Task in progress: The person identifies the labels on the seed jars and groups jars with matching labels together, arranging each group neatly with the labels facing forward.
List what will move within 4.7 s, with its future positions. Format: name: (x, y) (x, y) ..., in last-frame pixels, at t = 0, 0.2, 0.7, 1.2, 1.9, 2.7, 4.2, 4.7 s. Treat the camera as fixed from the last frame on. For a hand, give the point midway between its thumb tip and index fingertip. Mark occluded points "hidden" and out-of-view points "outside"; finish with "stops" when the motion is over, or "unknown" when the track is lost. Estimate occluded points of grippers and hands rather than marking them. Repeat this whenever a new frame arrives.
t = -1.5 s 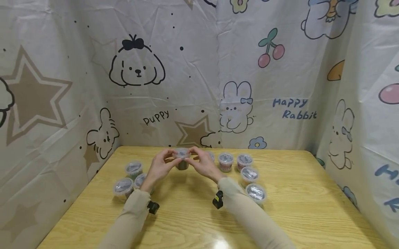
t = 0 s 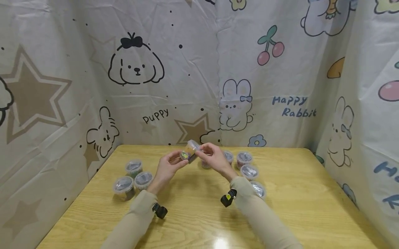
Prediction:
seed jar with orange label: (190, 152) (191, 152) (192, 151) (195, 152) (196, 155) (196, 153) (200, 154) (204, 153)
left hand: (186, 156) (187, 156) (186, 154) (189, 155) (191, 155) (192, 154) (194, 153) (198, 155)
right hand: (197, 151) (197, 151) (201, 151) (199, 146) (200, 146) (200, 145) (202, 144) (210, 150)

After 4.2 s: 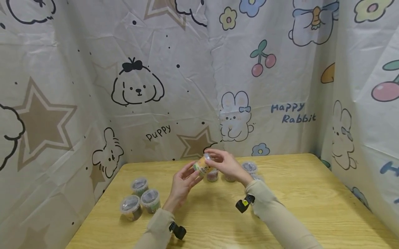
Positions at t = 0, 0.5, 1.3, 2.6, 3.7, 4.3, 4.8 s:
seed jar with orange label: (203, 165) (207, 164) (213, 168) (226, 175) (232, 185) stops
left hand: (197, 165) (201, 167) (210, 163) (223, 174) (229, 184) stops
right hand: (204, 155) (212, 161) (220, 167) (231, 176) (237, 185) stops

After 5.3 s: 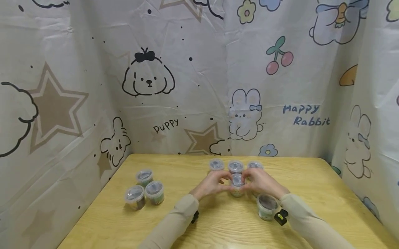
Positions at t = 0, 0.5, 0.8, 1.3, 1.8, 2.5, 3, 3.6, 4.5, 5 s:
seed jar with green label: (155, 193) (155, 193) (155, 193) (155, 193) (155, 193) (156, 195) (156, 194) (162, 188) (190, 179) (200, 176)
left hand: (232, 183) (214, 172) (200, 169) (179, 170) (163, 179) (156, 189) (157, 192) (165, 183) (190, 176) (197, 168)
right hand: (240, 185) (227, 177) (216, 179) (201, 183) (183, 186) (162, 189) (162, 189) (169, 184) (196, 178) (206, 174)

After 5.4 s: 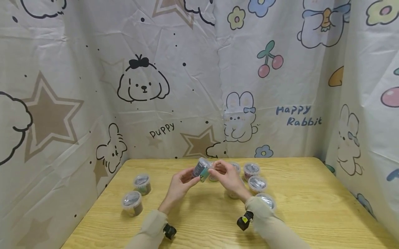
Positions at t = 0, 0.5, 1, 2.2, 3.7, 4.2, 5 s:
seed jar with green label: (202, 169) (205, 169) (207, 169) (208, 169) stops
right hand: (210, 169) (212, 169) (213, 168) (210, 161) stops

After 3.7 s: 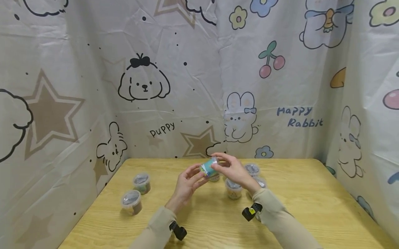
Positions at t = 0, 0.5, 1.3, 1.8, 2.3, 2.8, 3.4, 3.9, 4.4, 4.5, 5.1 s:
seed jar with green label: (210, 167) (210, 167) (210, 167) (211, 166) (211, 167) (212, 164) (218, 172) (225, 183) (233, 197) (235, 200) (237, 207)
left hand: (203, 168) (202, 167) (203, 166) (204, 166) (204, 166) (206, 167) (213, 165) (223, 177) (228, 194) (228, 197) (230, 205)
right hand: (211, 159) (211, 158) (211, 158) (212, 157) (213, 158) (221, 165) (224, 170) (231, 180) (238, 193) (239, 196) (242, 206)

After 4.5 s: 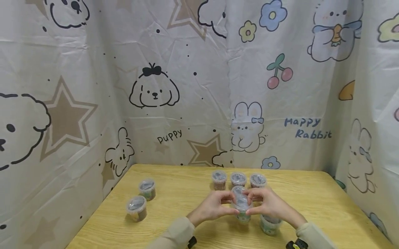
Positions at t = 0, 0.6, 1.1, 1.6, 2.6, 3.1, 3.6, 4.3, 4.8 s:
seed jar with green label: (243, 209) (244, 217) stops
left hand: (235, 206) (236, 215) (237, 217) (236, 217) (227, 204) (209, 195) (189, 195) (161, 194) (142, 200)
right hand: (246, 206) (249, 216) (249, 220) (249, 220) (237, 203) (218, 192) (203, 193) (183, 200) (164, 204)

